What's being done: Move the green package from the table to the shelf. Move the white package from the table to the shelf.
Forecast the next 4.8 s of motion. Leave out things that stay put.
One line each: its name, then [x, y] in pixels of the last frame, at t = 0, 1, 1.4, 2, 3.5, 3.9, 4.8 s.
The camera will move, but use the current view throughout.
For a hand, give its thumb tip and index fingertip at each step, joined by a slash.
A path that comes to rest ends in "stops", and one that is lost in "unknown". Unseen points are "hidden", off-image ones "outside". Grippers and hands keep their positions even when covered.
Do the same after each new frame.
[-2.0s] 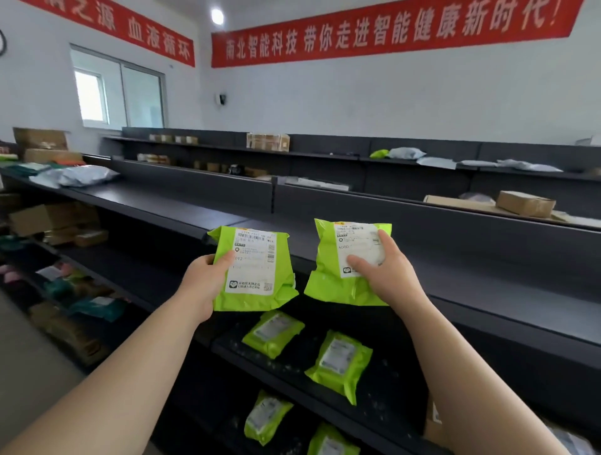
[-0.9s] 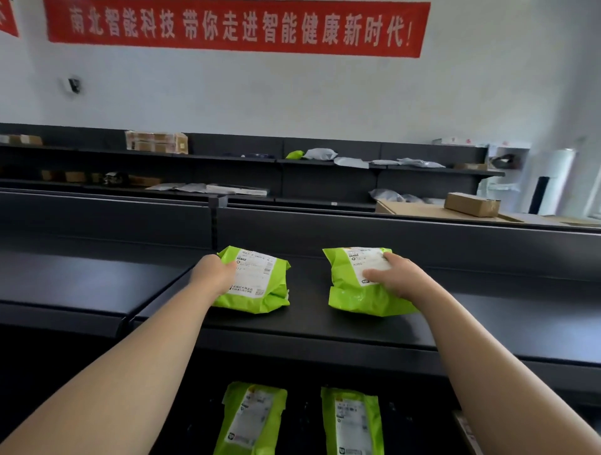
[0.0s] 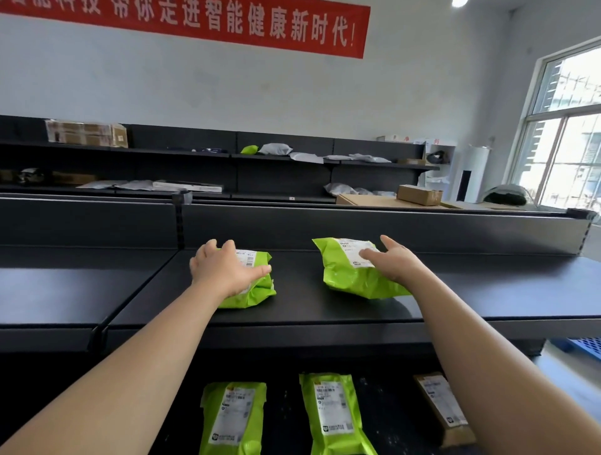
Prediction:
left hand: [268, 263]/[229, 242] outside outside outside outside outside outside
right hand: [362, 250]/[382, 234] outside outside unknown

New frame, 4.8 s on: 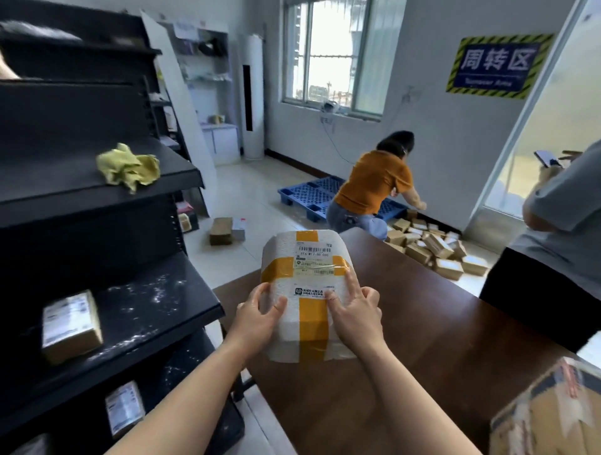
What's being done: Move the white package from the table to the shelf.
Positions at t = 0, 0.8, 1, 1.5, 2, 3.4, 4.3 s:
white foam package with yellow tape: [308, 295] [20, 239] outside outside outside outside outside
left hand: [285, 292]/[268, 277] outside outside outside outside outside [236, 354]/[249, 345]
right hand: [330, 285]/[350, 265] [42, 209]/[114, 159] outside outside outside outside [309, 366]/[336, 326]

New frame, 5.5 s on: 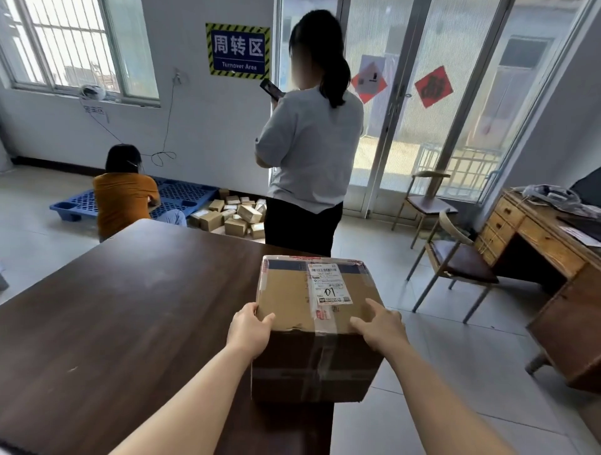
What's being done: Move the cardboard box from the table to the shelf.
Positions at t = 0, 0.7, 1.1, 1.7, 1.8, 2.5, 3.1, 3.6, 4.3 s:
large taped cardboard box: [315, 328] [295, 332] [220, 345] outside hidden hidden hidden hidden hidden
left hand: [271, 311]/[255, 302] [250, 319]/[226, 314] [181, 321]/[139, 321] outside unknown
right hand: [352, 315]/[367, 297] [326, 312]/[341, 291] [260, 300]/[270, 282] outside outside unknown

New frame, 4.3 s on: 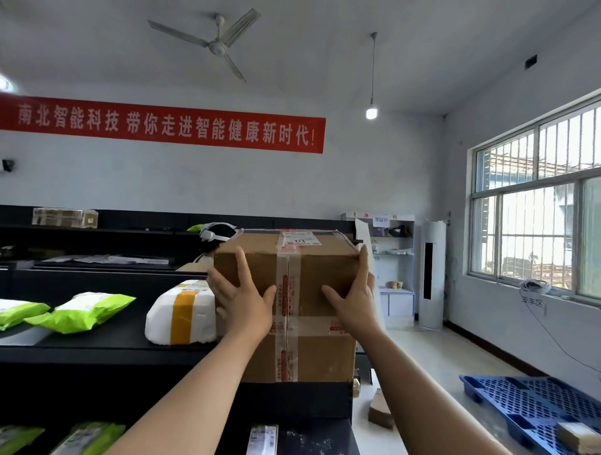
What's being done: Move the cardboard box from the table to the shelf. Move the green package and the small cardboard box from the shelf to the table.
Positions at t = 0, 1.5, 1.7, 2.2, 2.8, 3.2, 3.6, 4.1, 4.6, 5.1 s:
large taped cardboard box: [289, 305] [287, 291] [288, 301] [297, 296] [301, 290] [302, 289] [302, 289] [303, 285] [299, 281] [299, 281]
left hand: [273, 285]/[233, 249] [254, 286]/[215, 259] [253, 295]/[215, 268] [264, 301]/[231, 269] [270, 304]/[242, 271] [272, 306]/[246, 274] [272, 307]/[245, 275] [271, 320]/[253, 299] [225, 384]/[227, 384] outside
right hand: [323, 285]/[365, 246] [320, 293]/[329, 288] [320, 301]/[329, 297] [328, 296]/[347, 282] [331, 297]/[353, 273] [331, 301]/[348, 272] [331, 305]/[348, 275] [327, 327]/[334, 304] [262, 379]/[257, 377] [151, 435]/[146, 438]

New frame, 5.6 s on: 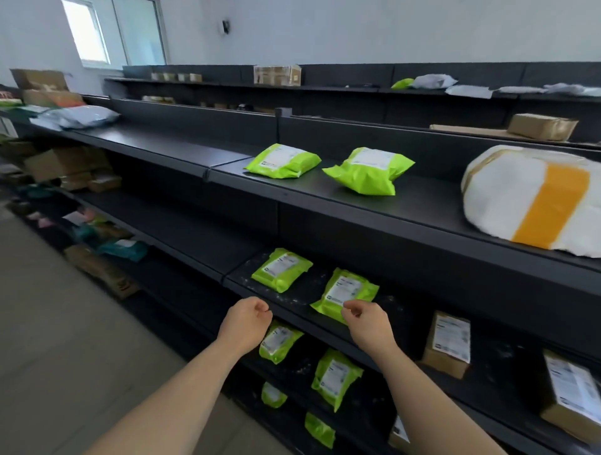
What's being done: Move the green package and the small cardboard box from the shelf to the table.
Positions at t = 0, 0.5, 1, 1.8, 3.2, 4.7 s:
flat green mailer bag: [282, 269] [282, 269] [283, 268] [283, 274] [437, 392] outside
flat green mailer bag: [345, 295] [345, 295] [344, 294] [342, 304] outside outside
left hand: [268, 309]/[268, 308] [269, 287]/[268, 284] [281, 276]/[271, 259] [284, 283]/[276, 253] [416, 370]/[420, 354] outside
right hand: [343, 307]/[344, 301] [328, 290]/[331, 288] [320, 290]/[344, 279] [316, 296]/[339, 283] outside unknown

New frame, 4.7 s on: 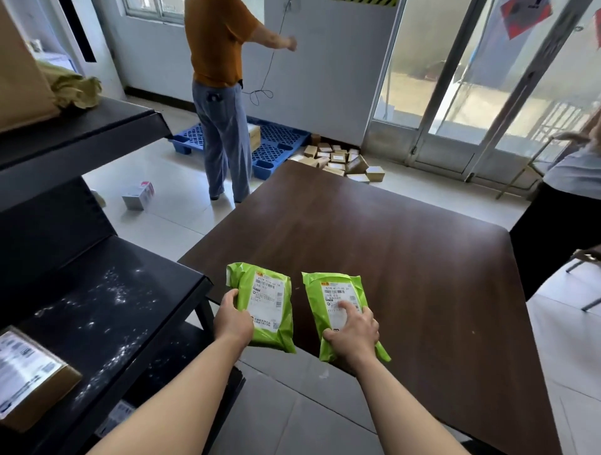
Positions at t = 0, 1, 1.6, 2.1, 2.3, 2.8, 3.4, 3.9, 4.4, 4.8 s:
flat green mailer bag: [262, 305] [270, 287] [260, 292] stops
flat green mailer bag: [342, 312] [324, 279] [318, 275] stops
small labeled cardboard box: outside outside outside outside outside outside outside outside [155, 335] [292, 289]
small labeled cardboard box: [30, 377] [30, 377] [30, 377] [30, 377] [30, 377] [21, 367] [40, 361] [109, 339] [258, 290] [363, 273]
left hand: [237, 312]/[235, 288] [249, 298]/[235, 286] [219, 291]/[211, 285] [61, 387]/[54, 377] outside outside outside outside [187, 365]/[135, 353] [325, 311]/[289, 295]
right hand: [325, 330]/[338, 303] [315, 286]/[319, 275] [267, 279]/[262, 266] [149, 332]/[135, 318] [63, 388]/[44, 376] outside [4, 418]/[9, 374] [78, 398]/[86, 350] [251, 331]/[260, 293] [365, 300]/[371, 273]

